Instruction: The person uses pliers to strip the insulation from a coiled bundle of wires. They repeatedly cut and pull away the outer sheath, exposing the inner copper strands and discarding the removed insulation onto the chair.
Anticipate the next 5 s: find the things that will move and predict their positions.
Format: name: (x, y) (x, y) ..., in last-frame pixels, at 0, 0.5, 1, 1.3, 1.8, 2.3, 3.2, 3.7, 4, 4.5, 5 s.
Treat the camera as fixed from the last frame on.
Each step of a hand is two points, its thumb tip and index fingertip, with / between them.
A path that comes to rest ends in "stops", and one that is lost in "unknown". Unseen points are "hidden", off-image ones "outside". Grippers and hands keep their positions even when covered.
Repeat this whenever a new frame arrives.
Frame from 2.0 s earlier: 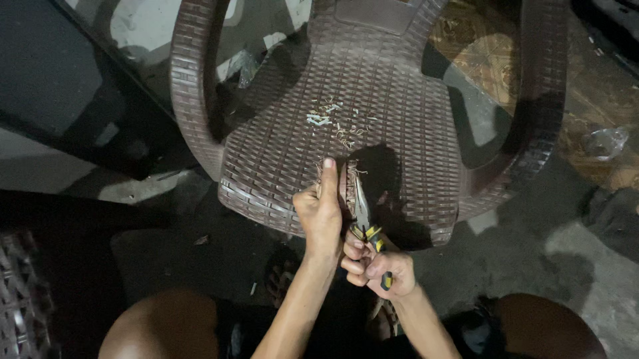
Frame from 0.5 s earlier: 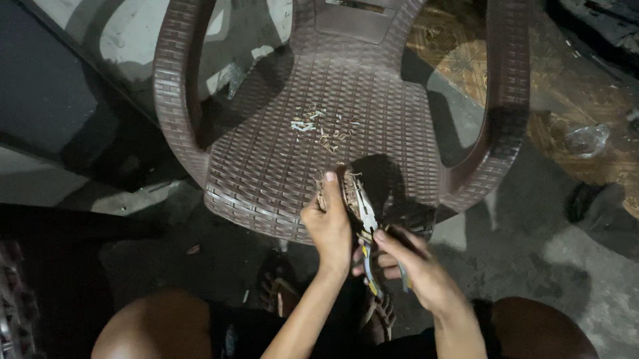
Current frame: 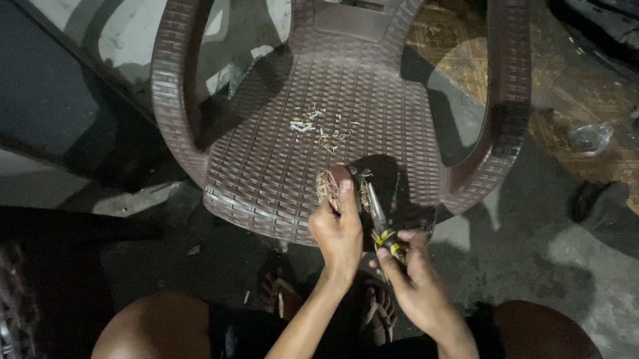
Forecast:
yellow and black needle-nose pliers: (382, 228) (380, 226) (372, 225) (366, 226) (362, 229) (355, 225) (370, 228) (371, 227) (364, 227) (356, 228) (354, 231)
copper wire coil with brown ring: (338, 188) (335, 187) (332, 188) (332, 187) (335, 190) (320, 188) (317, 182) (323, 185) (320, 187) (319, 188) (326, 188)
left hand: (348, 185)/(352, 197) (351, 185)/(347, 194) (349, 180)/(352, 193) (337, 178)/(346, 189) (329, 176)/(338, 209) (322, 177)/(332, 198) (335, 183)/(334, 185) (348, 185)/(343, 192) (343, 181)/(341, 186) (329, 179)/(341, 191) (326, 173)/(340, 199)
right hand: (384, 252)/(392, 236) (372, 240)/(383, 237) (372, 236)/(369, 242) (380, 231)/(373, 245) (383, 238)/(363, 251) (378, 230)/(346, 247) (366, 244)/(379, 240) (361, 236)/(375, 230) (358, 238)/(366, 231) (361, 243)/(358, 247) (354, 259)/(353, 260)

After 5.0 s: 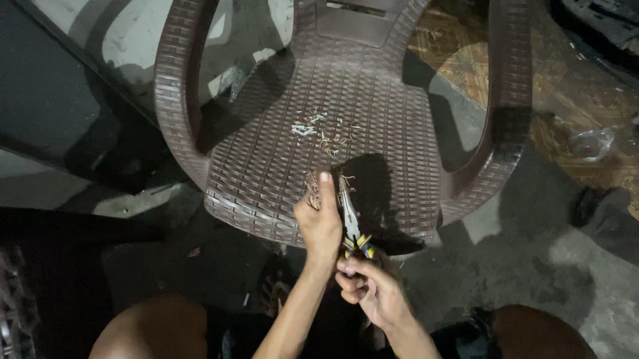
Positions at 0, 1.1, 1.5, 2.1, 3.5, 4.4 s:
yellow and black needle-nose pliers: (353, 234) (354, 233) (353, 230) (366, 226) (379, 193) (373, 225)
left hand: (325, 176)/(339, 202) (312, 178)/(328, 209) (312, 179)/(328, 197) (333, 182)/(336, 190) (342, 177)/(361, 189) (353, 191)/(350, 190)
right hand: (353, 262)/(352, 263) (375, 246)/(342, 256) (362, 242)/(362, 241) (355, 257)/(391, 222) (384, 217)/(400, 189) (368, 242)/(385, 208)

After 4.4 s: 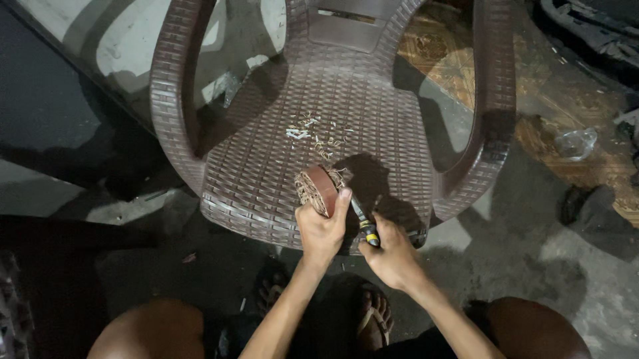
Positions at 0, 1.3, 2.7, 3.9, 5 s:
yellow and black needle-nose pliers: (365, 224) (351, 228) (368, 235) (364, 238) (376, 245)
copper wire coil with brown ring: (319, 190) (313, 192) (313, 195) (314, 201) (311, 202)
left hand: (345, 191)/(342, 190) (328, 192)/(329, 202) (323, 200)/(324, 201) (325, 198)/(325, 198) (324, 205)/(326, 214)
right hand: (361, 242)/(377, 208) (364, 270)/(357, 252) (381, 274)/(362, 257) (371, 278)/(362, 262) (379, 277)/(364, 233)

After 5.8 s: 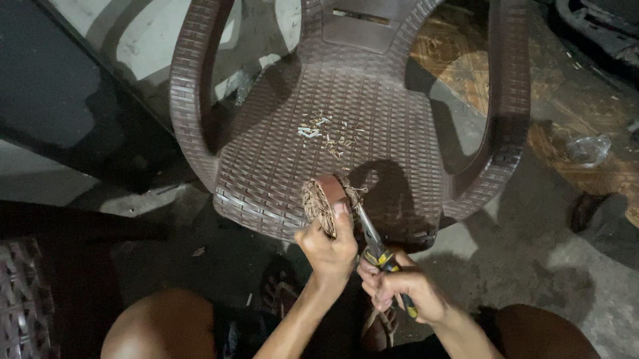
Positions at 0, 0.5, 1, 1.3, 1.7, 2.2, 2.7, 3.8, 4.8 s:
copper wire coil with brown ring: (327, 201) (335, 206) (317, 201) (325, 204) (329, 204) (332, 207) (341, 215) (329, 211) (335, 208)
left hand: (341, 206)/(340, 219) (332, 205)/(337, 233) (333, 202)/(331, 216) (347, 205)/(341, 221) (340, 203)/(342, 216) (338, 206)/(343, 220) (331, 206)/(342, 232) (314, 202)/(330, 233) (325, 196)/(333, 228)
right hand: (382, 293)/(378, 275) (388, 305)/(379, 285) (367, 277)/(364, 260) (368, 272)/(366, 247) (367, 266)/(366, 261) (364, 256)/(373, 260) (375, 285)/(376, 277) (356, 259)/(364, 270) (372, 259)/(363, 261)

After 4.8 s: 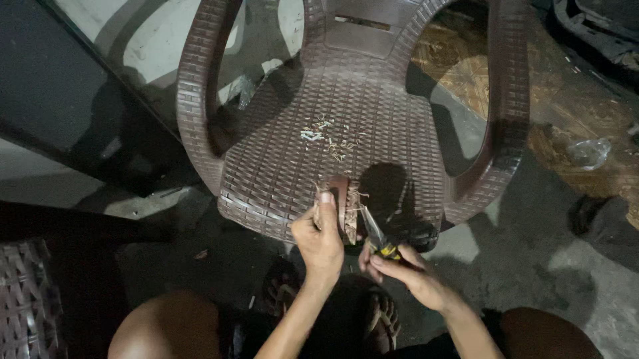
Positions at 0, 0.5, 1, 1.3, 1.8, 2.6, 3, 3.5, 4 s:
yellow and black needle-nose pliers: (379, 240) (384, 244) (381, 242) (379, 241) (376, 242) (444, 215) (399, 235) (402, 228) (398, 218)
copper wire coil with brown ring: (338, 207) (332, 202) (326, 203) (327, 203) (324, 204) (306, 206) (319, 206) (332, 208) (318, 204)
small bent piece of copper wire: hidden hidden hidden hidden hidden (459, 168) (384, 194) (380, 187) hidden
left hand: (328, 195)/(336, 227) (334, 200)/(333, 222) (330, 204)/(331, 225) (332, 203)/(330, 225) (333, 204)/(332, 223) (281, 194)/(311, 197) (297, 199)/(323, 211) (297, 199)/(326, 199) (276, 191)/(307, 180)
right hand: (375, 258)/(366, 260) (375, 255)/(401, 231) (374, 258)/(401, 235) (366, 268)/(370, 231) (362, 265)/(374, 226) (431, 248)/(433, 238) (386, 261)/(392, 254) (394, 247)/(395, 240) (401, 250)/(416, 218)

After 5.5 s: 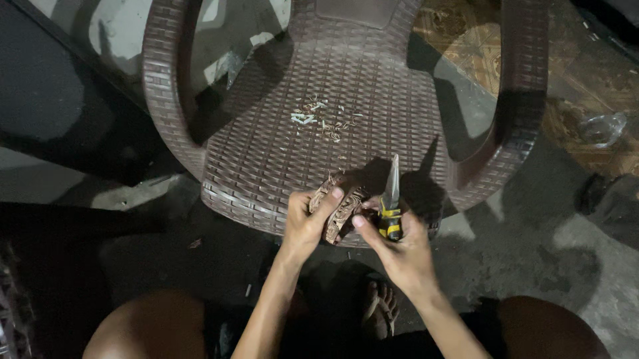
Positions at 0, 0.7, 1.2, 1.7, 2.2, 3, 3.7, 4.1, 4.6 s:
yellow and black needle-nose pliers: (390, 204) (377, 224) (404, 232) (426, 268) (434, 266) (444, 239) (446, 242) (417, 260) (424, 245)
copper wire coil with brown ring: (336, 207) (338, 207) (348, 212) (356, 225) (356, 225) (354, 217) (368, 228) (375, 233) (381, 236)
left hand: (337, 192)/(346, 206) (337, 190)/(346, 211) (342, 201)/(339, 227) (355, 232)/(345, 245) (364, 243)/(353, 241) (354, 219)/(342, 238) (337, 200)/(351, 233) (344, 205)/(370, 226) (350, 202)/(368, 239)
right hand: (360, 222)/(367, 210) (360, 216)/(370, 215) (382, 221)/(386, 216) (393, 245)/(402, 233) (402, 246)/(403, 235) (400, 245)/(409, 224) (394, 241)/(409, 231) (381, 241)/(407, 230) (391, 238)/(418, 217)

